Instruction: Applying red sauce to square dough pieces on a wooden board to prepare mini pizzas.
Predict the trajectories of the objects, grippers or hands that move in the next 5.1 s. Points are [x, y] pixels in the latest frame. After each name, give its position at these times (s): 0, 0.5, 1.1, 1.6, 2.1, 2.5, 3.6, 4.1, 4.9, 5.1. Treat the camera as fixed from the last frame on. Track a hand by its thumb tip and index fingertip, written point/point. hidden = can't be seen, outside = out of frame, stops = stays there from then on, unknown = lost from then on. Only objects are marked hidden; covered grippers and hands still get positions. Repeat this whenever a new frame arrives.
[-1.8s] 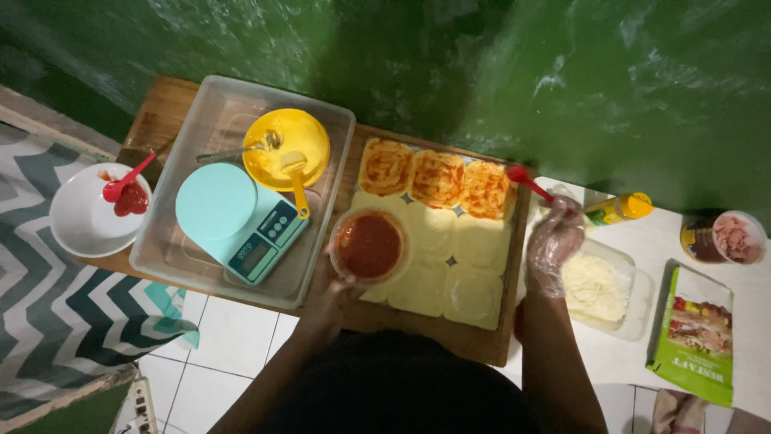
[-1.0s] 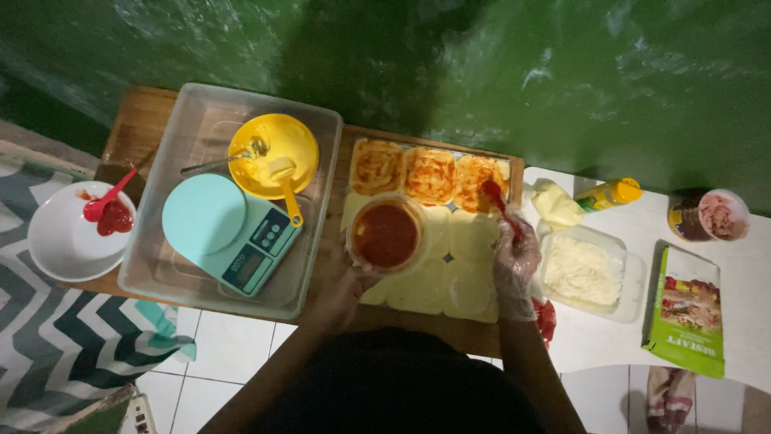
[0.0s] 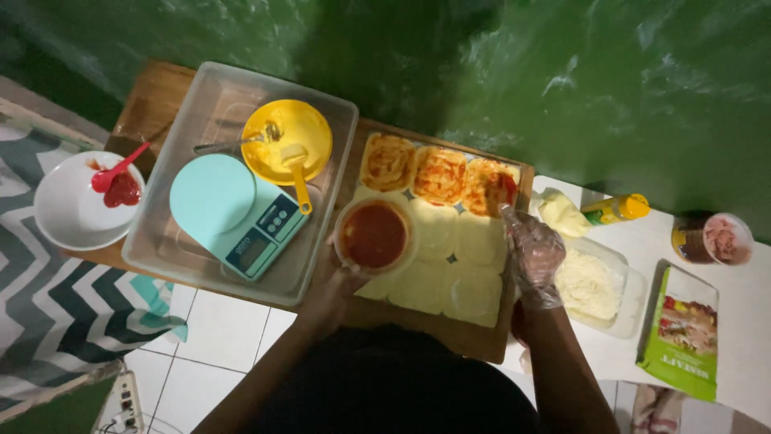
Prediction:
round clear tub of red sauce: [373, 235] [378, 241] [419, 216] [424, 224] [398, 226] [383, 232] [374, 237] stops
red plastic spoon: [507, 198] [515, 193] [475, 224] [417, 238] [517, 217] [513, 194] [527, 196] [533, 195] [532, 196] [526, 200]
left hand: [356, 267]/[349, 228] [363, 268]/[355, 232] [400, 252]/[377, 208] [406, 258]/[388, 213] [385, 255]/[366, 220] [366, 262]/[354, 228] [357, 267]/[349, 230] stops
right hand: [512, 221]/[505, 208] [514, 220]/[513, 211] [515, 246]/[504, 248] [456, 268]/[455, 255] [559, 247]/[546, 236] [532, 221]/[522, 210] [551, 213]/[547, 208] [558, 214]/[554, 208] [557, 218]/[554, 213] [550, 216]/[544, 215]

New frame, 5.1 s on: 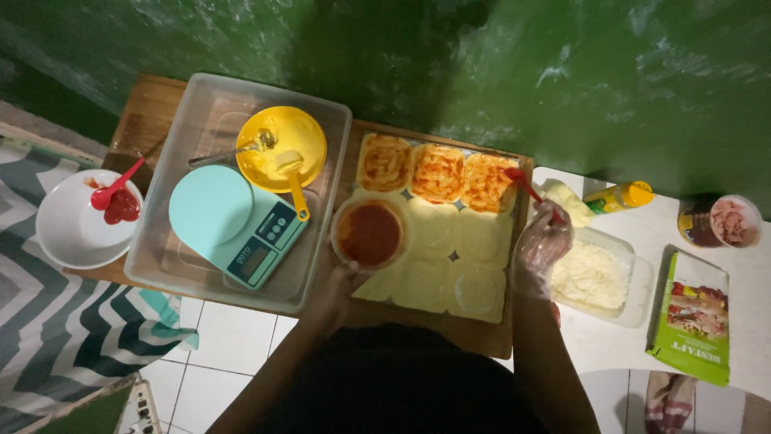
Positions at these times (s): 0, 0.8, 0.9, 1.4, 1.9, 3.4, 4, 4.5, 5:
red plastic spoon: [528, 188] [515, 186] [509, 179] [507, 207] [508, 192] [510, 199] [507, 205] [510, 215] [513, 206]
right hand: [553, 204]/[546, 203] [518, 214]/[517, 212] [519, 211]/[515, 200] [518, 235]/[511, 230] [518, 209]/[517, 213] [515, 215]/[516, 213] [511, 233]/[510, 235] [507, 247]/[507, 245] [516, 236]/[509, 232]

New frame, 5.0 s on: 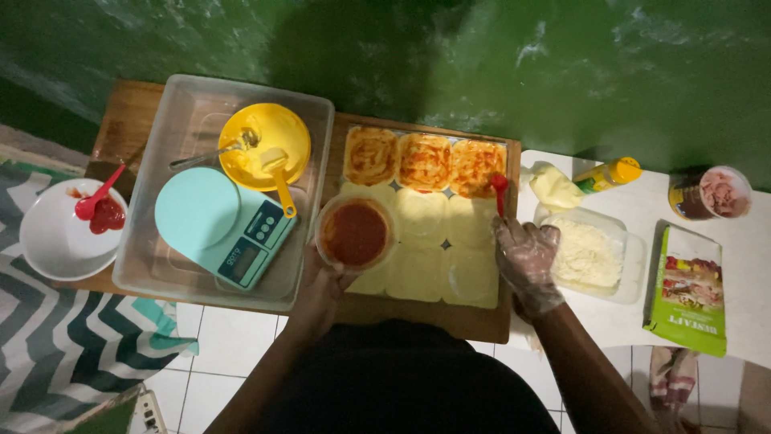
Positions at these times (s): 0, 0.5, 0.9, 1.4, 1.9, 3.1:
round clear tub of red sauce: [354, 233] [355, 233] [353, 234] [357, 231] [347, 225] [311, 222]
red plastic spoon: [500, 195] [498, 186] [486, 210] [472, 186] [478, 180] [426, 174]
left hand: [342, 268]/[327, 225] [340, 269]/[329, 229] [341, 266]/[328, 226] [343, 266]/[332, 226] [334, 263]/[319, 222] [302, 260]/[287, 219]
right hand: [504, 225]/[498, 221] [502, 213]/[496, 208] [487, 237]/[486, 235] [478, 226]/[469, 216] [483, 213]/[478, 210] [465, 197]/[450, 197]

